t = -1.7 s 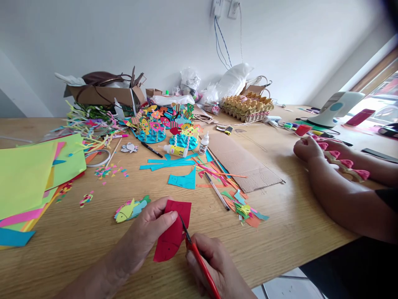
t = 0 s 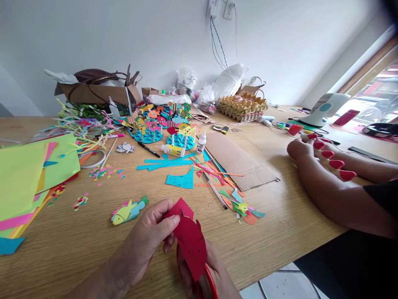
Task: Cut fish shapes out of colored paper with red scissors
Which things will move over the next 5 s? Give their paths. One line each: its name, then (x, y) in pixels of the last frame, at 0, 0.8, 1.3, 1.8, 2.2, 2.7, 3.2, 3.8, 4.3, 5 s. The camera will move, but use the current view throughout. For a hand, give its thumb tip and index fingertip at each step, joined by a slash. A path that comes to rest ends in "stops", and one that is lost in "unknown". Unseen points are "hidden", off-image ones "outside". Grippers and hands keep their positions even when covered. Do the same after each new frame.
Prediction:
red paper fish cutout: (190, 239) (191, 240) (192, 240) (191, 240) (191, 241) (191, 244) (188, 249) (188, 252) (185, 258) (175, 265)
red-handled scissors: (208, 274) (207, 282) (207, 282) (208, 282) (208, 283) (208, 283) (208, 277) (209, 277) (205, 269) (198, 259)
left hand: (183, 216)/(181, 226) (183, 217)/(181, 228) (184, 217)/(183, 228) (183, 215)/(181, 230) (182, 215)/(178, 233) (183, 217)/(179, 233) (183, 219)/(183, 233) (184, 222)/(182, 236) (185, 227)/(184, 239) (182, 235)/(174, 246)
right hand: (189, 246)/(173, 269) (190, 255)/(179, 270) (191, 254)/(176, 266) (189, 255)/(170, 265) (191, 260)/(177, 278) (184, 253)/(175, 271) (185, 251)/(163, 264) (186, 253)/(166, 263) (185, 256)/(173, 270) (183, 266)/(192, 281)

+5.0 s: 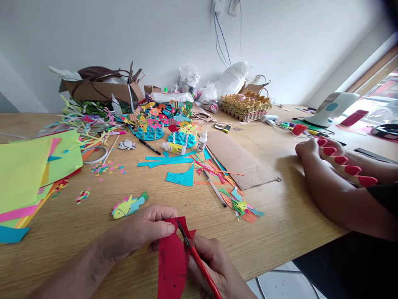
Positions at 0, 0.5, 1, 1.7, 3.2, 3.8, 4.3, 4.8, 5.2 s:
red paper fish cutout: (172, 258) (164, 259) (166, 243) (166, 251) (150, 200) (142, 196) (161, 213) (151, 260) (154, 249)
red-handled scissors: (195, 253) (199, 258) (203, 254) (207, 222) (178, 243) (180, 251) (213, 209) (199, 217) (196, 266)
left hand: (180, 229)/(172, 240) (179, 228)/(167, 235) (184, 214)/(179, 226) (191, 230)/(183, 236) (166, 199)/(168, 203) (158, 192)/(159, 192) (176, 213)/(181, 212) (183, 241)/(171, 246) (182, 223)/(170, 230)
right hand: (180, 259)/(188, 275) (186, 261)/(203, 274) (192, 250)/(204, 272) (192, 235)/(197, 229) (168, 236)/(167, 257) (171, 255)/(173, 269) (187, 212)/(197, 209) (175, 239)/(186, 222) (186, 267)/(202, 282)

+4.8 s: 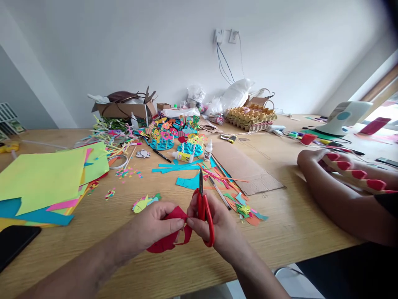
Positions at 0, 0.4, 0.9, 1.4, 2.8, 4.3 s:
red paper fish cutout: (168, 235) (170, 228) (168, 231) (161, 231) (147, 228) (135, 229)
red-handled scissors: (203, 206) (202, 248) (199, 243) (192, 234) (177, 228) (178, 236)
left hand: (191, 223)/(182, 229) (191, 209)/(181, 217) (190, 211)/(184, 219) (183, 212)/(179, 220) (168, 205)/(164, 216) (157, 217)/(154, 224)
right hand: (185, 221)/(193, 210) (194, 248)/(207, 261) (192, 244)/(204, 258) (182, 234)/(196, 251) (165, 228)/(179, 243) (172, 242)/(185, 250)

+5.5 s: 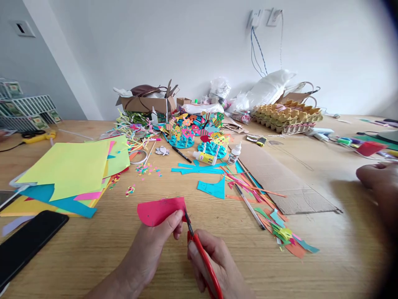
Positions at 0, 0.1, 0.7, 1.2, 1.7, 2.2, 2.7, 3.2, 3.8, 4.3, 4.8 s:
red paper fish cutout: (160, 210) (160, 210) (161, 210) (161, 210) (162, 207) (162, 206) (162, 219) (171, 240) (185, 249) (186, 248) (185, 251)
red-handled scissors: (197, 241) (197, 241) (198, 244) (199, 246) (197, 248) (197, 248) (198, 252) (207, 252) (209, 252) stops
left hand: (182, 210)/(182, 222) (183, 210)/(182, 222) (182, 212)/(179, 229) (182, 213)/(179, 229) (181, 212)/(176, 228) (181, 213)/(177, 229) (165, 204)/(170, 202) (189, 219)/(188, 226) (194, 219)/(188, 236) (197, 217)/(188, 232) (198, 218)/(192, 232)
right hand: (183, 239)/(194, 262) (183, 238)/(194, 262) (187, 241)/(195, 264) (185, 246)/(199, 266) (184, 247)/(201, 267) (188, 250)/(202, 268) (191, 255)/(206, 269) (197, 253)/(206, 274) (202, 256)/(202, 273) (203, 252)/(203, 274) (198, 252)/(202, 273)

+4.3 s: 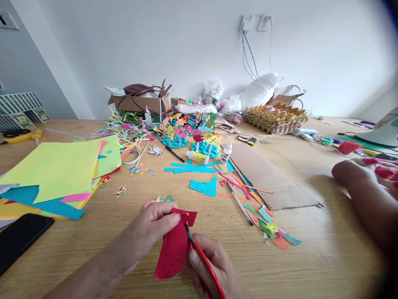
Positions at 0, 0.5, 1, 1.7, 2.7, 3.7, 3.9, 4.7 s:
red paper fish cutout: (174, 244) (173, 248) (173, 248) (175, 250) (173, 254) (166, 264) stops
red-handled scissors: (198, 248) (199, 248) (198, 248) (198, 249) (199, 252) (205, 260) stops
left hand: (185, 214)/(177, 230) (187, 215)/(181, 229) (188, 215)/(181, 230) (187, 216)/(179, 232) (189, 220)/(180, 235) (188, 236)/(178, 246) (187, 238)/(178, 248) (188, 242)/(178, 249)
right hand: (190, 248)/(191, 269) (186, 248)/(190, 269) (186, 247)/(190, 270) (188, 249)/(190, 271) (187, 250)/(200, 267) (198, 265)/(213, 281) stops

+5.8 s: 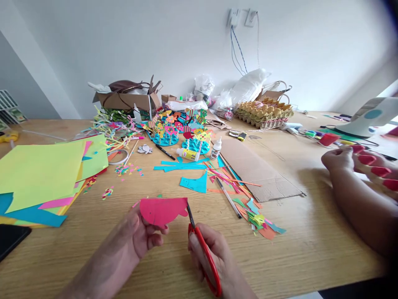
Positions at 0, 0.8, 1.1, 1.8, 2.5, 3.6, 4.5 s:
red paper fish cutout: (162, 211) (145, 218) (148, 219) (150, 218) (151, 215) (156, 209) (158, 203)
red-handled scissors: (199, 235) (184, 247) (187, 245) (189, 246) (191, 249) stops
left hand: (145, 210)/(161, 206) (171, 215)/(167, 228) (173, 214)/(174, 219) (174, 216)/(175, 216) (172, 217)/(174, 219) (171, 224)/(177, 225) (172, 222)/(175, 223)
right hand: (186, 229)/(194, 252) (176, 247)/(177, 266) (178, 245)/(181, 264) (182, 245)/(187, 265) (183, 248)/(192, 267) (178, 258)/(197, 272) (176, 253)/(194, 270)

